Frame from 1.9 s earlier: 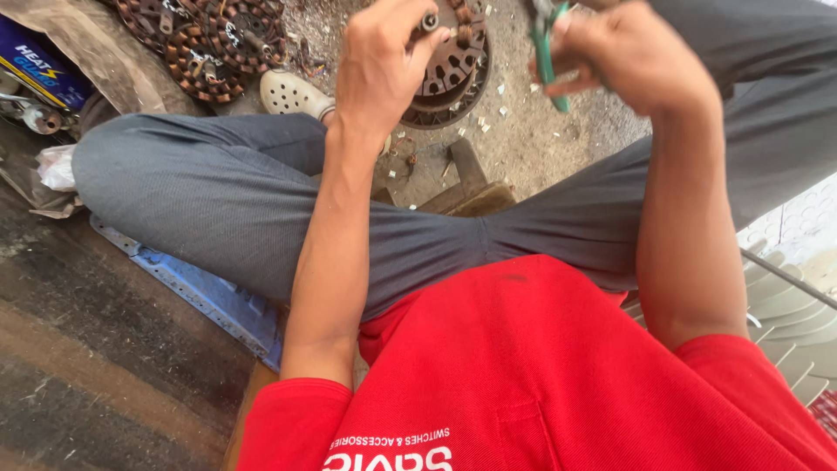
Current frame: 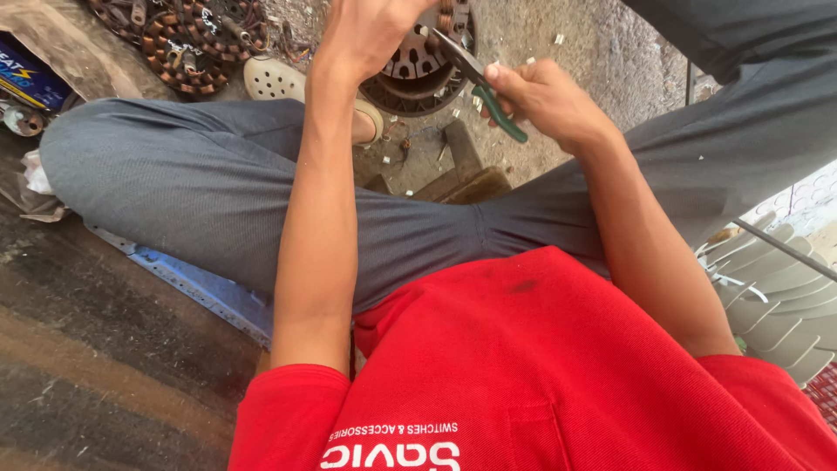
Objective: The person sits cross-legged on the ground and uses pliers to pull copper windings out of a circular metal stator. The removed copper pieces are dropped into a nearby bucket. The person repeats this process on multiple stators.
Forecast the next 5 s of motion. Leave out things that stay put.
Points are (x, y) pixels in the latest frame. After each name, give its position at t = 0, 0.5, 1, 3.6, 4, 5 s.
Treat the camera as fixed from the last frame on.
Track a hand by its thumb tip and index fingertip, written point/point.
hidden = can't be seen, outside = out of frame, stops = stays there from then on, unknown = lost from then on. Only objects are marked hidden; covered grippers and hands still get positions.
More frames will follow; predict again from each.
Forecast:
green-handled pliers: (479, 79) (473, 81) (473, 74) (481, 87) (466, 87) (485, 62)
circular metal stator: hidden (417, 34) hidden (410, 18) (413, 29) (409, 6)
right hand: (489, 71)/(498, 111) (479, 80)/(478, 95) (467, 97)/(486, 55) (482, 121)/(460, 102) (462, 112)/(451, 118) (492, 86)/(493, 95)

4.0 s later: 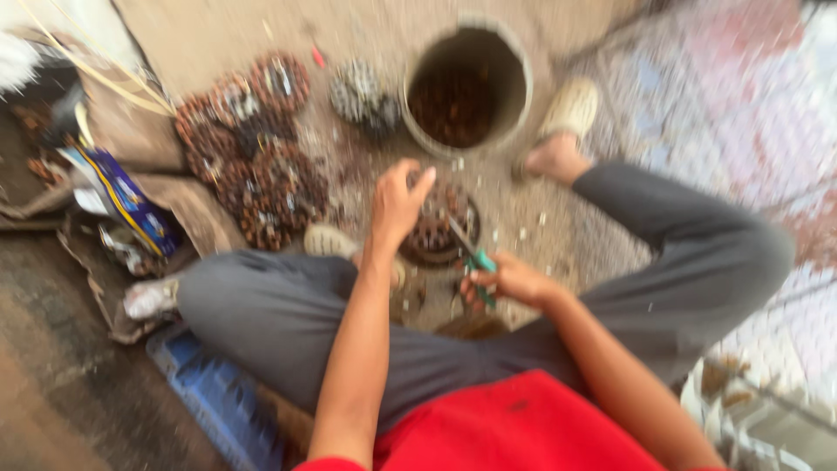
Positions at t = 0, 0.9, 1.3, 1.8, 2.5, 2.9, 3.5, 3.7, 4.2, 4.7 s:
green-handled pliers: (475, 256) (488, 240) (485, 238) (483, 241) (478, 248) (469, 253) (487, 245) stops
right hand: (472, 275)/(463, 279) (495, 257)/(497, 264) (480, 251)/(483, 261) (506, 226)/(473, 268) (481, 281)/(475, 259) (478, 258)/(465, 271) (492, 260)/(499, 248) (497, 260)/(510, 258) (511, 274)/(512, 259) (515, 271)/(504, 234)

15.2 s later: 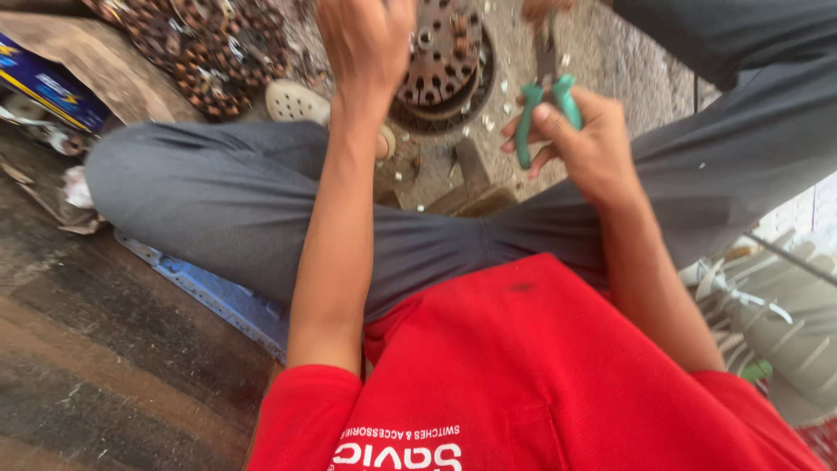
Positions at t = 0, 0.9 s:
green-handled pliers: (547, 86) (509, 55)
copper winding piece: (541, 9) outside
left hand: outside/(387, 5) outside
right hand: (537, 107)/(524, 103) (505, 84)/(486, 71)

